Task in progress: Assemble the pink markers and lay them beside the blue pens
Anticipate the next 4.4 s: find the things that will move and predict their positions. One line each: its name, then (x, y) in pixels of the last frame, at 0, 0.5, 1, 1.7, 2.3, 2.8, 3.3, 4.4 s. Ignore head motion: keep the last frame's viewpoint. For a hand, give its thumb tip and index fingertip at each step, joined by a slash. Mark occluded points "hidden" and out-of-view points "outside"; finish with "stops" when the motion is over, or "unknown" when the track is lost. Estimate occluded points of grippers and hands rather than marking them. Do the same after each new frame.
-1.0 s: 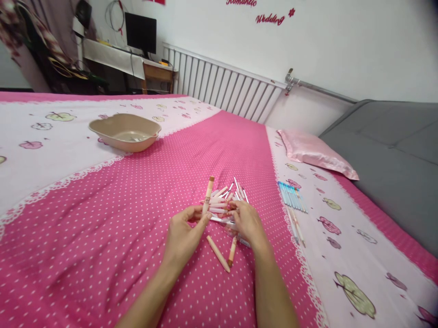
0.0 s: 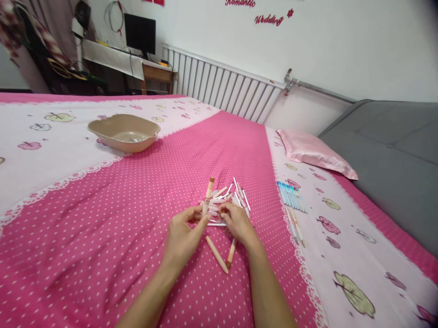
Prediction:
pink marker with brown end: (207, 199) (209, 199) (221, 210) (223, 209) (222, 209) (224, 211) stops
small brown marker cap: hidden (232, 199) (245, 190) (237, 192) (234, 192) (237, 193) stops
left hand: (213, 214)/(212, 209) (212, 214)/(212, 211) (215, 224)/(217, 226) (216, 225)/(220, 225) (218, 225)/(220, 226) (219, 225)/(222, 233) stops
right hand: (224, 214)/(217, 211) (232, 200)/(229, 195) (246, 194)/(249, 188) (240, 197)/(239, 190) (238, 197)/(236, 191) (241, 197)/(238, 189) stops

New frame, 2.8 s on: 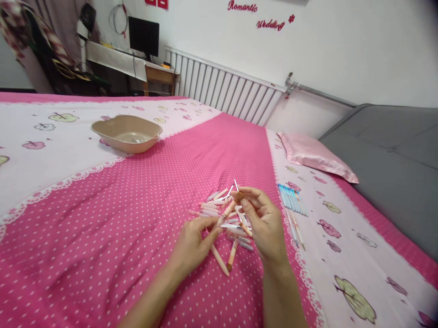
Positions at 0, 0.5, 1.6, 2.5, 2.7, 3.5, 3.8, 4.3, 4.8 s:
pink marker with brown end: (226, 212) (226, 213) (225, 214) (198, 197) (197, 198) (228, 178) (279, 186) (317, 208) (311, 199)
small brown marker cap: (239, 195) (239, 196) (238, 196) (191, 174) (190, 174) (227, 156) (283, 163) (321, 192) (313, 186)
left hand: (221, 227)/(224, 234) (221, 227)/(225, 234) (221, 228)/(225, 232) (210, 214)/(205, 211) (211, 214)/(206, 211) (193, 215)/(183, 201) stops
right hand: (243, 199)/(240, 191) (242, 199)/(238, 190) (240, 200)/(241, 190) (203, 228)/(203, 224) (203, 227)/(204, 224) (230, 201)/(230, 197) (279, 205)/(277, 202) (319, 220)/(318, 220) (310, 209)/(313, 209)

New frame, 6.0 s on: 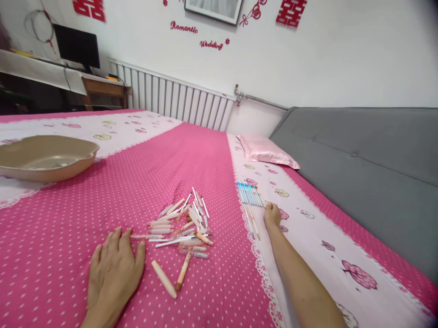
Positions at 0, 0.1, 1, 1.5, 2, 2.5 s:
left hand: (139, 241)/(128, 230) (138, 241)/(128, 230) (137, 244)/(126, 232) (134, 248)/(121, 234) (129, 287)/(110, 260) outside/(100, 294)
right hand: (266, 203)/(269, 202) (266, 203)/(270, 202) (266, 213)/(267, 208) (265, 227)/(274, 224) (282, 263)/(290, 258) (293, 290)/(303, 285)

